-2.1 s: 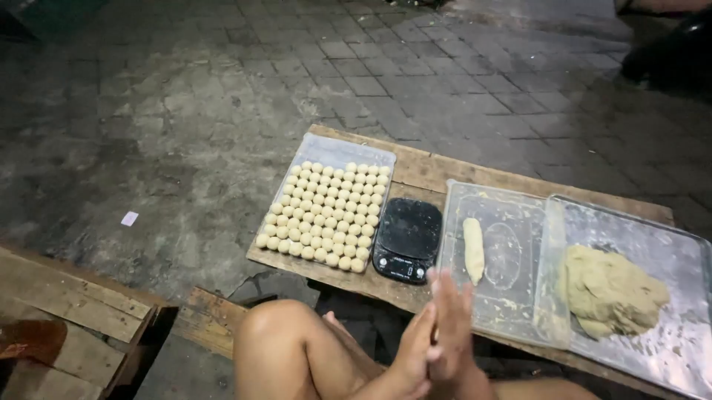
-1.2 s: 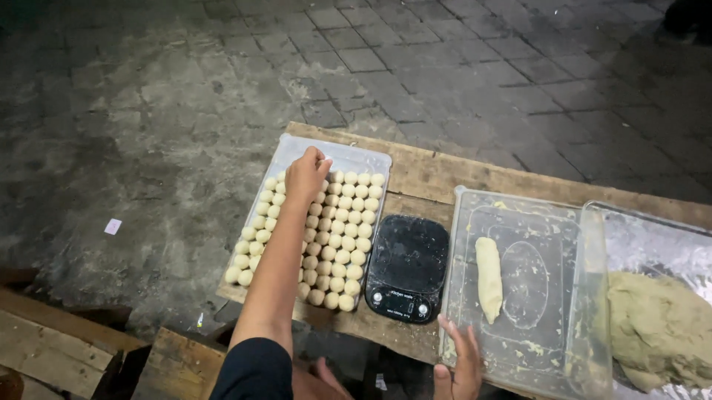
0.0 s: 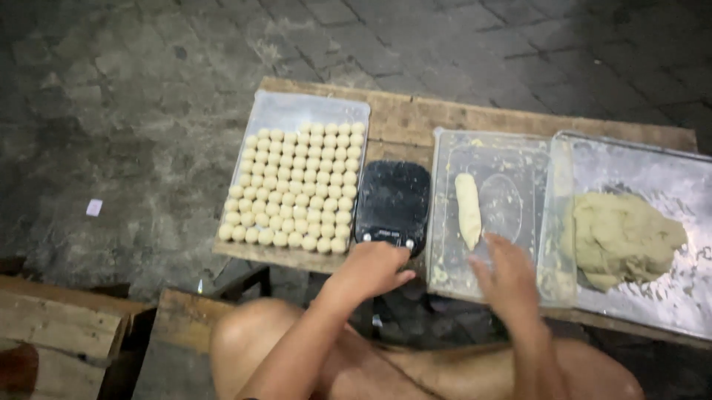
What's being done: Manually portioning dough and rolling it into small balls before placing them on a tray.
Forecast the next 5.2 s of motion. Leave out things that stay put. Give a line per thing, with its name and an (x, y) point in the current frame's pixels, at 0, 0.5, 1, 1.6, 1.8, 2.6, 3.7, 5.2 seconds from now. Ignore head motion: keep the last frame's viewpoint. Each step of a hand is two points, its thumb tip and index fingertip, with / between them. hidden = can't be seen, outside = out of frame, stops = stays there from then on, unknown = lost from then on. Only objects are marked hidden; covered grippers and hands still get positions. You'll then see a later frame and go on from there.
small dough ball: hidden hidden hidden hidden hidden hidden (508, 282) (388, 197)
left hand: (411, 274)/(399, 265) (192, 241)/(196, 241) (227, 240)/(226, 242) (413, 252)/(420, 248) (451, 280)/(447, 280) (463, 309)/(456, 285) (485, 288)/(488, 235) (455, 235)/(466, 222)
right hand: (471, 260)/(487, 240) (493, 258)/(505, 240) (494, 245)/(503, 230) (478, 237)/(485, 234) (466, 245)/(498, 227) (473, 243)/(494, 227) (511, 284)/(506, 277) (476, 248)/(488, 237)

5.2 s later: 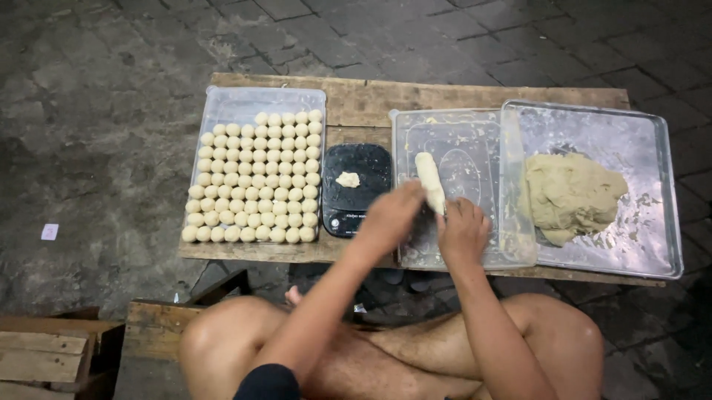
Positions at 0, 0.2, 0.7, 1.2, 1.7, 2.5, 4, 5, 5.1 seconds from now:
left hand: (415, 206)/(425, 193) (430, 226)/(441, 200) (424, 237)/(435, 200) (443, 222)/(449, 195) (420, 203)/(416, 203) (349, 170)/(341, 172) (424, 223)/(428, 203) (361, 189)/(356, 185) (373, 187)/(365, 188)
right hand: (438, 218)/(448, 206) (445, 214)/(445, 209) (442, 225)/(443, 222) (448, 220)/(453, 212) (454, 221)/(470, 199) (441, 214)/(456, 200) (458, 221)/(458, 216) (446, 207)/(469, 193) (444, 213)/(463, 200)

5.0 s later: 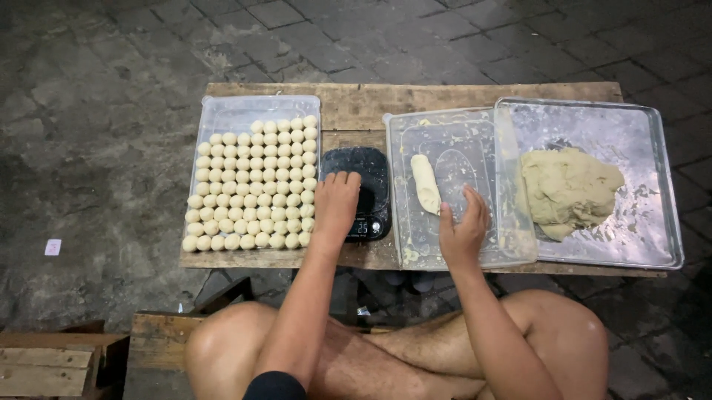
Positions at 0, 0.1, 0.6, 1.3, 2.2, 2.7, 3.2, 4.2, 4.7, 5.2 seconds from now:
small dough ball: hidden hidden hidden hidden hidden hidden (410, 297) (402, 274) (311, 185) (234, 109)
left hand: (357, 191)/(352, 188) (368, 189)/(361, 190) (428, 292)/(448, 282) (375, 281)/(415, 258) (370, 269)/(404, 252) (397, 290)/(411, 264) (412, 286)/(426, 256) (395, 250)/(402, 259) (302, 173)/(300, 171) (232, 107)/(228, 104)
right hand: (442, 205)/(464, 191) (440, 212)/(458, 198) (431, 337)/(458, 257) (383, 356)/(404, 274) (377, 312)/(392, 237) (379, 315)/(387, 274) (395, 317)/(419, 249) (379, 315)/(401, 229) (409, 284)/(423, 241) (403, 249)/(410, 221)

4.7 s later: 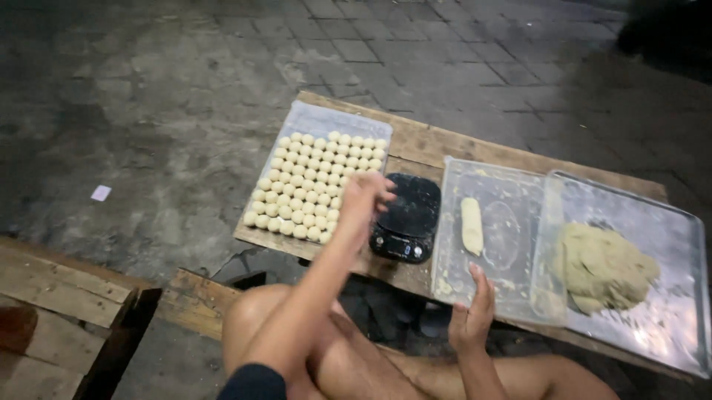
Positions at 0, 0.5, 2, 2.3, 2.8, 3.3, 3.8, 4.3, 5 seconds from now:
small dough ball: (374, 200) (322, 119) (324, 135) stops
small dough ball: hidden hidden hidden hidden hidden hidden hidden (424, 215) (409, 215)
left hand: (382, 185)/(381, 183) (325, 117)/(322, 113) (460, 301)/(461, 294) (453, 297)/(455, 296) (453, 293)/(455, 294) (453, 299)/(456, 290) (454, 301)/(454, 293) (458, 302)/(458, 290) (453, 294)/(452, 292)
right hand: (460, 304)/(477, 271) (454, 274)/(461, 253) (494, 265)/(512, 260) (463, 250)/(497, 240) (472, 244)/(480, 241) (474, 266)/(474, 269) (478, 293)/(476, 291) (426, 215)/(425, 211) (451, 233)/(456, 226)

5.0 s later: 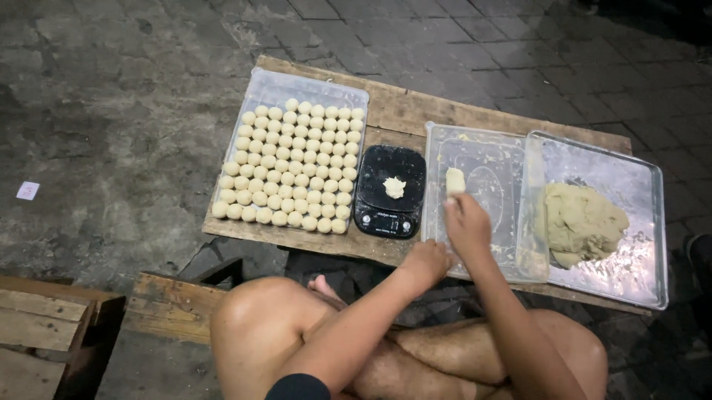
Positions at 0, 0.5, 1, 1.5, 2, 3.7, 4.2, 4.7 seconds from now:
small dough ball: (394, 188) (394, 188) (394, 188) (394, 188) (398, 184) hidden hidden (459, 318)
left hand: (444, 265)/(442, 262) (443, 261)/(445, 263) (443, 263)/(445, 262) (447, 262)/(446, 258) (401, 194)/(398, 195) (437, 249)/(484, 245) (454, 280)/(479, 269) (441, 275)/(488, 271)
right hand: (443, 206)/(448, 197) (472, 241)/(480, 234) (461, 240)/(471, 232) (467, 237)/(472, 234) (476, 235)/(478, 233) (483, 290)/(476, 264) (443, 328)/(479, 265) (471, 330)/(503, 272)

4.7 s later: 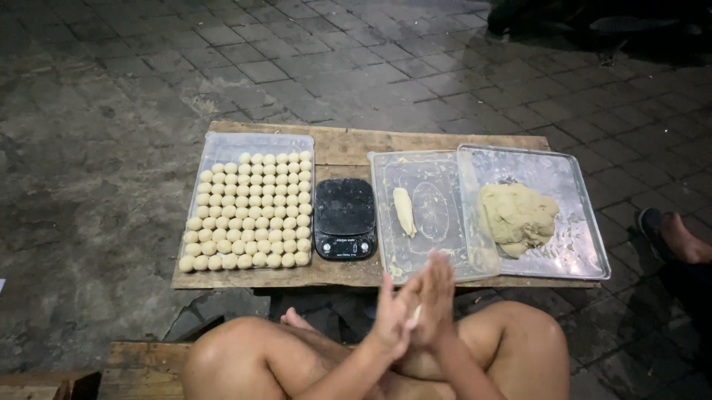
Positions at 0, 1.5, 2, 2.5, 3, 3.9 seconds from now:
small dough ball: (416, 317) hidden hidden (389, 289) (229, 156) hidden
left hand: (389, 279)/(431, 268) (393, 275)/(413, 261) (411, 301)/(434, 284) (386, 274)/(390, 276) (220, 151)/(238, 154) (235, 150)/(230, 137)
right hand: (414, 319)/(431, 263) (397, 372)/(395, 304) (407, 336)/(415, 278) (425, 306)/(436, 279) (377, 294)/(379, 274) (358, 285)/(359, 273)

